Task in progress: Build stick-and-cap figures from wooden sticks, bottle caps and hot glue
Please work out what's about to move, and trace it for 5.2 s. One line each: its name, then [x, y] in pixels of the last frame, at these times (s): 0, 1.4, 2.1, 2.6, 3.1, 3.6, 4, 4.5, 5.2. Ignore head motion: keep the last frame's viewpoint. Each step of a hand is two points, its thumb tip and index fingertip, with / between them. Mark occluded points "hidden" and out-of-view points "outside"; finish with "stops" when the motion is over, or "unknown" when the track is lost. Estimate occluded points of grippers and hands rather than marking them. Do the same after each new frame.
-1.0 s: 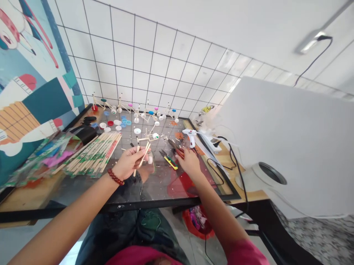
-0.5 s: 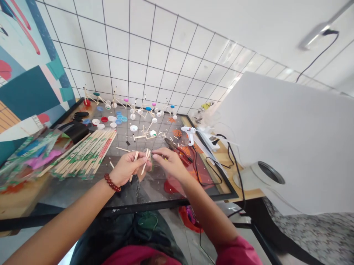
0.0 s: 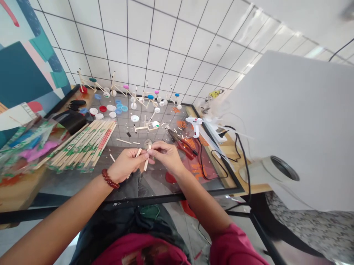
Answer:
long wooden stick: [137, 158] [119, 146] [126, 150] [125, 150] [109, 138] [99, 142] [109, 139] [130, 158] [108, 139]
short wooden stick: [147, 158] [143, 138] [140, 144] [139, 142] [136, 144] stops
short wooden stick: [148, 159] [144, 139] [143, 146] [143, 145] [149, 137] [155, 152] [153, 154] [139, 157] [116, 133]
left hand: [155, 155]/[150, 161] [134, 143]/[133, 145] [141, 148]/[136, 154] [139, 148]/[135, 154] [117, 128]/[120, 128] [112, 127]/[112, 127] [128, 130]/[121, 133] [150, 150]/[142, 155] [123, 128]/[121, 131]
right hand: [146, 152]/[148, 152] [138, 127]/[144, 132] [136, 135]/[140, 136] [136, 133]/[141, 137] [149, 122]/[151, 129] [152, 140]/[155, 143] [154, 140]/[157, 142] [154, 139]/[155, 146] [149, 138]/[143, 141]

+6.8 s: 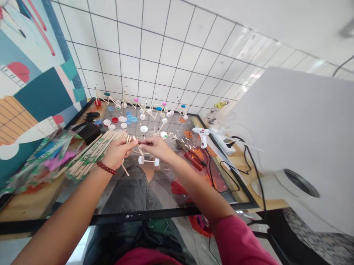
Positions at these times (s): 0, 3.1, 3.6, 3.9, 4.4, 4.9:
long wooden stick: [126, 149] hidden hidden [127, 172] [114, 168] [115, 166]
short wooden stick: [141, 148] [164, 111] [174, 116] [160, 154] [154, 170] [160, 163]
short wooden stick: [134, 140] hidden hidden [125, 162] [128, 171] [132, 166]
right hand: [138, 146]/[139, 148] [165, 112]/[162, 112] [172, 120]/[170, 119] [163, 160]/[158, 161] [148, 171]/[150, 167] [155, 164]/[157, 160]

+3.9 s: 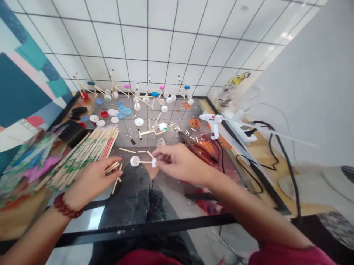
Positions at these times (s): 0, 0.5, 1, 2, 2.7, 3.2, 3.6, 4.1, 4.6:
long wooden stick: [117, 178] [99, 175] [102, 172] [108, 167] stops
short wooden stick: [152, 157] [145, 176] [151, 168] [149, 180] [130, 200] [130, 156] [120, 158] [134, 168] [132, 164]
short wooden stick: [113, 167] [116, 179] [122, 172] [145, 180] [123, 205] [127, 159] [117, 162] [131, 171] [129, 166]
left hand: [125, 171]/[123, 160] [116, 167]/[113, 165] [121, 174]/[118, 178] [158, 181]/[152, 181] [135, 204]/[133, 205] [136, 169]/[136, 159] [139, 174]/[132, 159] [146, 175]/[145, 165] [140, 174]/[141, 166]
right hand: [158, 164]/[150, 165] [139, 179]/[142, 173] [145, 172]/[150, 164] [147, 179]/[155, 165] [155, 179]/[151, 180] [145, 168]/[143, 160] [145, 167]/[140, 166] [150, 164]/[146, 168] [150, 167]/[146, 167]

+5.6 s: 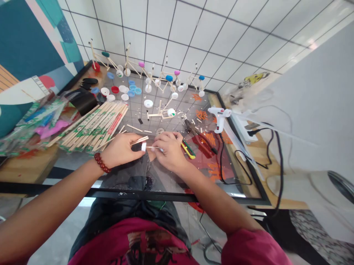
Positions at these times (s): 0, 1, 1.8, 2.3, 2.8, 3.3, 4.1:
stick axle with two white bottle-cap wheels: [152, 148] [154, 147] [153, 149] [156, 144] [161, 148] [160, 145] [158, 145]
short wooden stick: [141, 141] [138, 149] [143, 145] [139, 140] [144, 142] [142, 131] hidden
short wooden stick: [140, 139] [138, 142] [138, 140] [133, 136] [141, 138] [138, 125] hidden
left hand: [144, 151]/[146, 146] [151, 156]/[153, 146] [151, 153]/[150, 150] [148, 152]/[148, 137] [149, 148]/[150, 140] [152, 134]/[137, 136] unknown
right hand: [153, 147]/[152, 151] [154, 145]/[152, 149] [154, 145]/[151, 149] [157, 145]/[155, 147] [158, 157]/[157, 140] [165, 154]/[165, 146] [166, 153]/[166, 146]

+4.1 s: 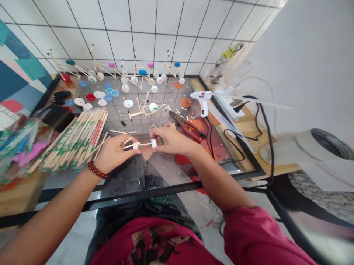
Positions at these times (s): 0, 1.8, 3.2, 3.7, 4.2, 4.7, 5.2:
stick axle with two white bottle-cap wheels: [145, 144] [144, 144] [135, 137] [136, 138] [137, 142] stops
short wooden stick: hidden hidden [110, 137] [117, 143] [125, 140] stops
short wooden stick: hidden hidden [103, 139] [115, 142] [123, 141] [119, 138] [124, 138]
right hand: [155, 150]/[153, 143] [154, 134]/[152, 128] [141, 141]/[139, 130] [140, 143]/[141, 132] [146, 148]/[142, 137] [147, 149]/[142, 136] [145, 146]/[144, 135]

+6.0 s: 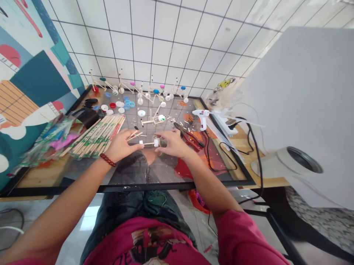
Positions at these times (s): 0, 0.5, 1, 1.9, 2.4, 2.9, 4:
short wooden stick: [136, 136] [133, 133] [131, 129] [138, 137] [140, 138] stops
short wooden stick: [133, 135] [129, 132] [125, 129] [136, 135] [138, 136] stops
right hand: [154, 150]/[152, 137] [153, 150]/[151, 140] [156, 140]/[154, 135] [152, 146]/[149, 140] [154, 149]/[150, 141] [149, 148]/[147, 143] [152, 144]/[148, 148]

